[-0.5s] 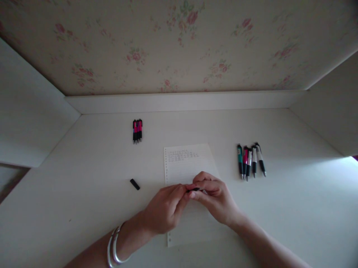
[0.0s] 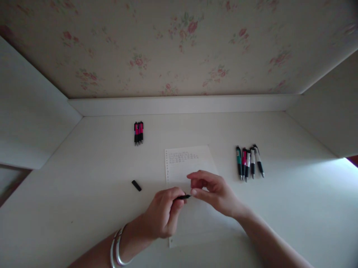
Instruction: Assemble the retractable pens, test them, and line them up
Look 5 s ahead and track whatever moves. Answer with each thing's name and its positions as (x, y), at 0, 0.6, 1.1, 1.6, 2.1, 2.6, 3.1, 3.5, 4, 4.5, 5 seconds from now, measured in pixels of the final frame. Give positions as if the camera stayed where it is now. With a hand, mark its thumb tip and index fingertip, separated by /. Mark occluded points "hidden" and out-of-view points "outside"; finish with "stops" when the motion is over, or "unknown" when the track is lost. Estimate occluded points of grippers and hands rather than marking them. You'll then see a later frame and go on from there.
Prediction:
green retractable pen: (180, 197) (181, 215) (181, 201) (185, 181) (185, 184) (184, 183) (183, 184) (184, 182) (183, 187) (184, 186) (182, 184)
black rubber pen grip: (136, 185) (133, 184) (153, 158) (204, 168) (200, 168) (192, 178) (187, 179) (189, 178) (192, 181) stops
left hand: (181, 202)/(185, 198) (181, 222)/(188, 217) (179, 206)/(186, 202) (187, 183)/(187, 190) (189, 183)/(189, 188) (186, 182)/(188, 182) (183, 180)/(187, 188) (187, 183)/(186, 191) (190, 185)/(189, 192) (190, 187)/(195, 182) (189, 187)/(188, 183)
right hand: (189, 191)/(185, 178) (131, 190)/(133, 177) (157, 162)/(150, 158) (205, 166)/(201, 159) (201, 167)/(201, 161) (190, 183)/(191, 173) (198, 177)/(194, 172) (197, 175)/(197, 175) (202, 174)/(202, 164) (202, 174)/(202, 164) (200, 176)/(201, 168)

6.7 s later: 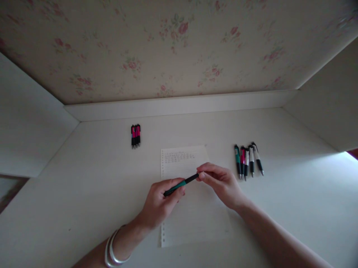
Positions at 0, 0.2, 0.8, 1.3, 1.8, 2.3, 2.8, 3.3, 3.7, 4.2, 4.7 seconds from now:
green retractable pen: (181, 185) (182, 185) (183, 184) (185, 188) (185, 185) (184, 186) (184, 183) (192, 183) (205, 176) (216, 163) (210, 157)
black rubber pen grip: (192, 179) (192, 179) (193, 179) (196, 184) (193, 180) (193, 181) (191, 172) (196, 168) hidden hidden hidden
silver pen tip cone: (197, 178) (198, 177) (201, 175) hidden hidden hidden (197, 164) (197, 160) (195, 161) (193, 161) hidden
sheet of lined paper: (190, 192) (190, 192) (190, 192) (190, 192) (190, 192) (190, 192) (190, 192) (190, 192) (190, 192) (200, 191) (203, 189)
left hand: (184, 188)/(187, 188) (185, 189)/(187, 187) (186, 188)/(188, 189) (187, 190)/(189, 196) (187, 186)/(187, 195) (188, 189)/(187, 199) (186, 187)/(189, 180) (195, 214)/(199, 199) (186, 197)/(189, 186) (185, 203)/(196, 199) (195, 207)/(200, 203)
right hand: (199, 176)/(197, 171) (199, 176)/(199, 176) (203, 173)/(197, 174) (202, 173)/(202, 187) (201, 172)/(196, 178) (196, 171)/(195, 180) (190, 179)/(183, 175) (195, 173)/(190, 176) (200, 165)/(202, 165) (195, 152)/(195, 162) (196, 154)/(195, 159)

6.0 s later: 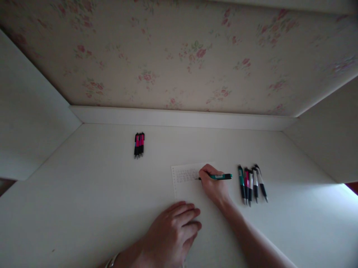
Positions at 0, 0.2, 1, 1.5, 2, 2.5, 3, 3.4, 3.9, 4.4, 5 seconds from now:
green retractable pen: (216, 177) (223, 178) (228, 178) (237, 179) (239, 180) (242, 183) stops
pink retractable pen: hidden hidden hidden hidden hidden hidden (138, 143) (134, 146) (154, 162) (209, 197) (208, 197)
black rubber pen grip: hidden hidden hidden hidden hidden hidden hidden hidden (148, 183) (200, 208) (198, 210)
blue retractable pen: hidden hidden hidden hidden hidden hidden (134, 141) (130, 144) (128, 153) stops
left hand: (199, 233)/(205, 230) (199, 233)/(205, 229) (198, 231)/(205, 229) (199, 231)/(205, 229) (199, 231)/(206, 229) (162, 174)/(162, 176) (139, 149)/(133, 151) (136, 150)/(132, 156) (153, 171)/(149, 184) (198, 209)/(193, 225) (200, 220)/(196, 226)
right hand: (202, 172)/(202, 178) (206, 167)/(204, 170) (227, 181)/(225, 173) (241, 193)/(228, 191) (248, 199)/(233, 190) (248, 200)/(239, 191) (243, 201)/(234, 193) (241, 201)/(232, 194) (234, 199)/(227, 190) (205, 191)/(206, 204) (207, 190)/(204, 199)

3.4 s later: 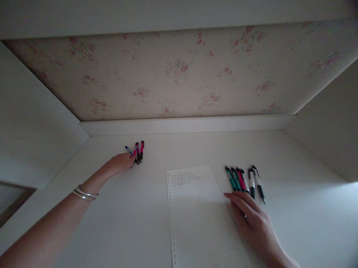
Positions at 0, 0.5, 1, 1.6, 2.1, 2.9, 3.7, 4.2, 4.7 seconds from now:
pink retractable pen: (134, 154) (148, 168) (200, 199) (199, 200) (198, 201) (209, 188) (184, 199) (184, 203) (186, 209)
black rubber pen grip: hidden (143, 187) (191, 210) (189, 212) (189, 211) (199, 172) (194, 194) (194, 200) (199, 203)
silver pen tip cone: hidden hidden hidden hidden hidden (194, 165) (201, 190) hidden hidden
blue retractable pen: (129, 152) (125, 160) stops
left hand: (136, 157)/(132, 163) (147, 176)/(144, 188) (189, 211)/(186, 228) (191, 222)/(189, 228) (191, 222)/(190, 228) (180, 203)/(182, 197) (178, 204)/(183, 203) (174, 208)/(180, 204) (182, 215)/(187, 209)
right hand: (234, 204)/(225, 197) (225, 201)/(219, 193) (194, 193)/(197, 206) (197, 192)/(196, 202) (197, 193)/(196, 202) (205, 195)/(203, 184) (198, 209)/(196, 189) (201, 193)/(208, 212) (205, 193)/(212, 209)

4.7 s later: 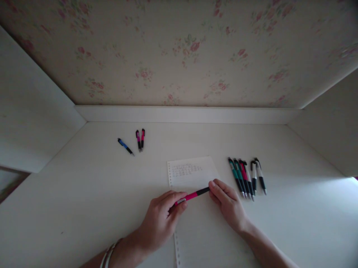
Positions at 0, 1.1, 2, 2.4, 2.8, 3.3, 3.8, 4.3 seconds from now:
pink retractable pen: (189, 197) (189, 191) (188, 191) (187, 191) (187, 198) (186, 201) (182, 201) (186, 204)
black rubber pen grip: (202, 191) (200, 187) (198, 186) (198, 186) (197, 192) (192, 199) (191, 198) (192, 201)
silver pen tip cone: hidden (209, 183) (206, 183) (207, 183) (205, 186) (202, 190) (199, 194) hidden
left hand: (186, 203)/(190, 197) (183, 193)/(183, 206) (182, 190)/(178, 208) (181, 190)/(178, 209) (186, 200)/(188, 202) (187, 199)/(185, 211) (188, 203)/(186, 207) (187, 203)/(185, 215)
right hand: (209, 182)/(215, 197) (210, 183)/(204, 179) (208, 181)/(203, 180) (209, 182)/(204, 179) (204, 187)/(202, 190) (198, 196)/(194, 199) (198, 192)/(206, 206) (198, 196)/(204, 209)

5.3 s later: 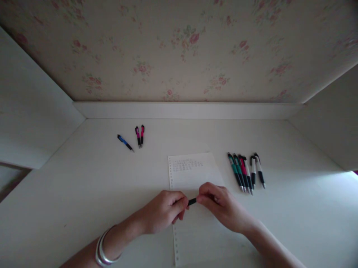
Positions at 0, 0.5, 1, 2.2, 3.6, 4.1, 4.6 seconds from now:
pink retractable pen: (187, 203) (186, 202) (184, 200) (185, 196) (183, 196) (186, 194) (187, 194)
black rubber pen grip: (192, 202) (192, 199) (191, 196) (192, 193) (199, 184) (199, 191) (195, 184)
silver pen tip cone: hidden (200, 196) (206, 187) hidden hidden hidden hidden
left hand: (190, 200)/(182, 218) (189, 198)/(182, 215) (189, 195)/(182, 210) (189, 196)/(183, 211) (191, 199)/(190, 212) (186, 192)/(184, 208) (190, 194)/(185, 209)
right hand: (197, 195)/(203, 204) (198, 193)/(200, 200) (205, 188)/(203, 186) (190, 194)/(186, 201) (201, 183)/(198, 184) (198, 185)/(196, 175) (192, 194)/(190, 199)

